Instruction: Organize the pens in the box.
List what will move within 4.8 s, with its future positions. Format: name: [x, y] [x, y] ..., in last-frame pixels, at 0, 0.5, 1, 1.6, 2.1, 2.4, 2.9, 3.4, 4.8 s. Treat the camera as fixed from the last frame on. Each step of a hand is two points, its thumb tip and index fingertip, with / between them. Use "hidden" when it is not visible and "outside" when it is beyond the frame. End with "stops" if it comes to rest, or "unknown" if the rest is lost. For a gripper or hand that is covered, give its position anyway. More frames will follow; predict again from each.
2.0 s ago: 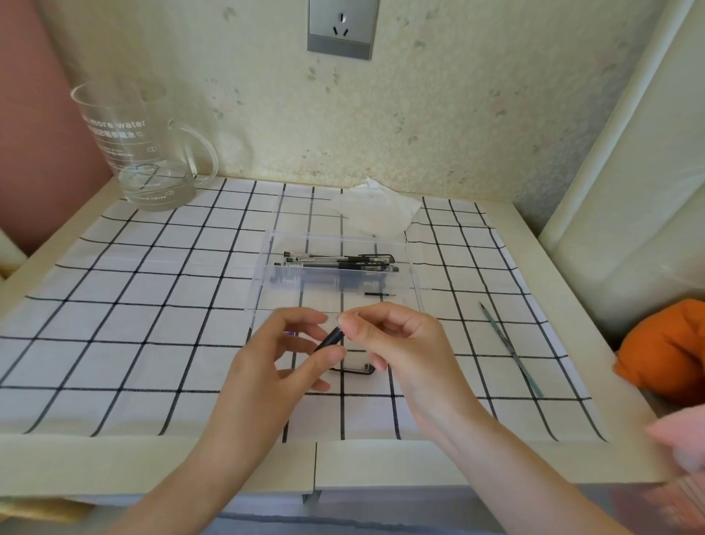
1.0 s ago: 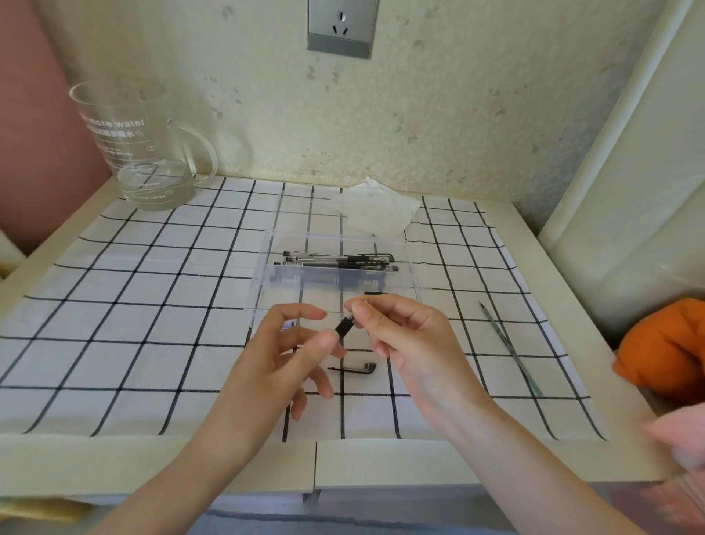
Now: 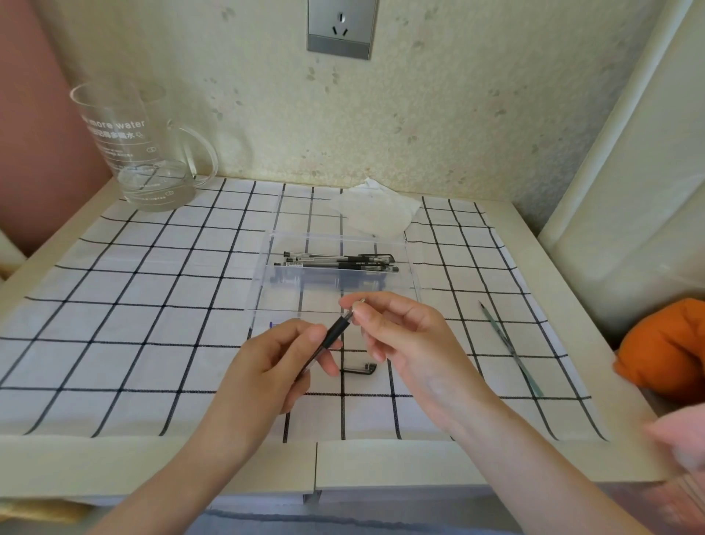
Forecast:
clear pen with black grip: [322, 347] [308, 320] [322, 325] [341, 341] [343, 341] [341, 340] [340, 339] [338, 339] [322, 320]
silver pen tip cone: [355, 308] [352, 357] [350, 400] [354, 395] stops
black ink refill: hidden [326, 294] [341, 299] [408, 283] [458, 347] [452, 349] stops
nearly empty clear refill: [359, 293] [359, 293] [359, 293] [359, 293] [359, 293] [359, 293] hidden hidden [393, 263]
left hand: [323, 326]/[339, 344] [302, 317]/[320, 326] [316, 325]/[325, 333] [337, 343]/[341, 350] [337, 344]/[342, 351] [336, 342]/[341, 349] [336, 345]/[342, 348] [334, 341]/[339, 348] [322, 328]/[324, 326]
right hand: [355, 308]/[339, 305] [361, 328]/[356, 320] [345, 392]/[348, 377] [438, 248]/[421, 256] [441, 301]/[443, 313] [445, 290]/[442, 307] [350, 303]/[357, 282] [348, 326]/[362, 314] [416, 241]/[398, 249]

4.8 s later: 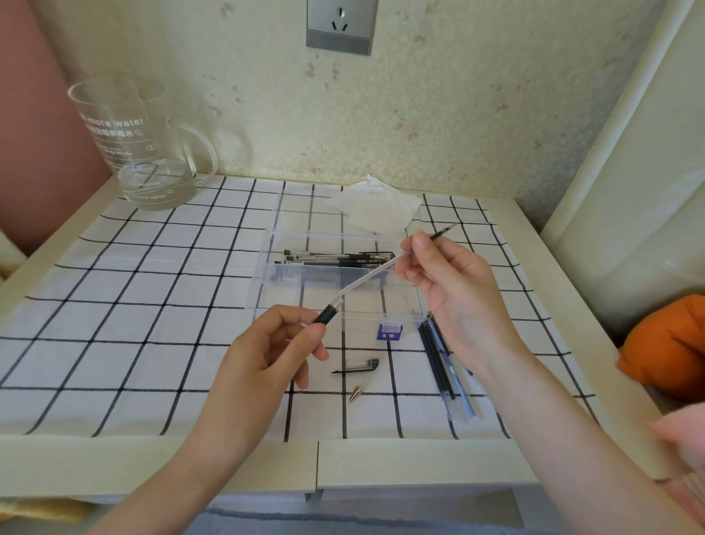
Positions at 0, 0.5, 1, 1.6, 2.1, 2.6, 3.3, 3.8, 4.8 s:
clear pen with black grip: [323, 319] [323, 321] [320, 320] [323, 328] [321, 323] [321, 322] [325, 324] [324, 333] [312, 357]
silver pen tip cone: [355, 394] [355, 394] [355, 394] [355, 394] [350, 392] [356, 315] [357, 297] [344, 312] hidden
nearly empty clear refill: [394, 260] [396, 262] [394, 263] [369, 288] [347, 299] [346, 296] [347, 303] hidden hidden
left hand: [322, 326]/[325, 325] [322, 327]/[325, 325] [321, 328]/[321, 323] [328, 336]/[328, 327] [323, 329]/[322, 324] [321, 327]/[321, 323] [325, 332]/[326, 327] [333, 344]/[328, 331] [324, 311]/[341, 315]
right hand: [417, 238]/[399, 246] [418, 241]/[401, 249] [414, 241]/[398, 250] [376, 270]/[367, 280] [344, 397]/[336, 386] [357, 318]/[340, 293] [354, 304]/[349, 290] [341, 311]/[342, 305] [342, 303]/[347, 304]

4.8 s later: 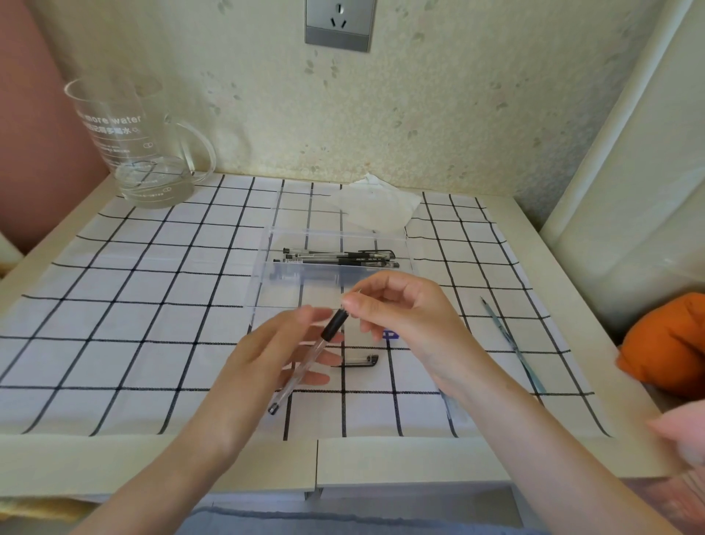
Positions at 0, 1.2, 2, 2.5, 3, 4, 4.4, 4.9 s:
clear pen with black grip: [312, 355] [326, 354] [315, 336] [318, 334] [331, 330] [383, 229] [333, 250] [325, 251]
clear pen cap with black clip: [359, 362] [359, 362] [357, 352] [376, 286] [358, 303] [422, 223] [367, 245] [363, 247]
left hand: [323, 309]/[340, 313] [344, 362]/[339, 341] [330, 342]/[326, 323] [331, 343]/[330, 325] [336, 344]/[339, 332] [324, 368]/[327, 355] [324, 372]/[334, 364] [332, 363]/[347, 355]
right hand: [341, 301]/[346, 302] [343, 301]/[352, 303] [359, 354]/[352, 346] [391, 283]/[372, 278] [371, 291]/[367, 287] [440, 226]/[435, 211] [388, 245]/[371, 229] [452, 273]/[443, 268]

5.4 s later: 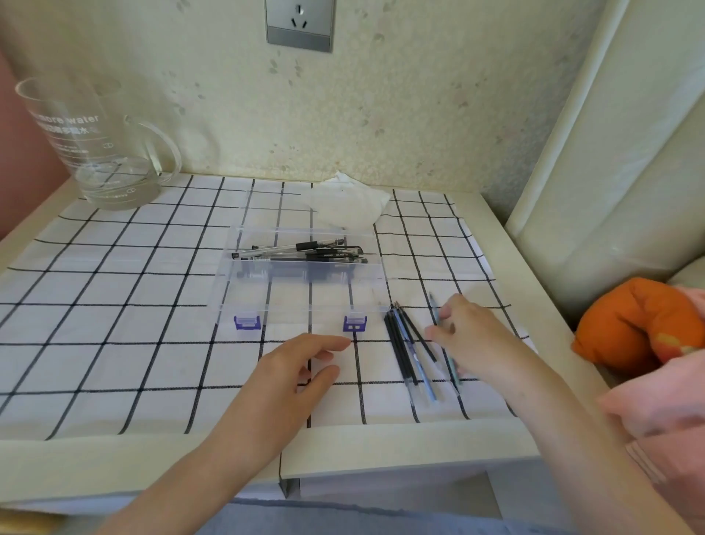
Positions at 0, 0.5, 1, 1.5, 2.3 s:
bunch of black and blue refills: [407, 351] [358, 359] [359, 360] [348, 364] [291, 280]
left hand: [335, 360]/[357, 338] [385, 383]/[374, 337] [341, 379]/[340, 367] [313, 392]/[324, 381] [251, 302]/[276, 277]
right hand: [427, 323]/[438, 320] [371, 364]/[355, 359] [380, 356]/[361, 333] [372, 368]/[372, 365] [300, 288]/[307, 285]

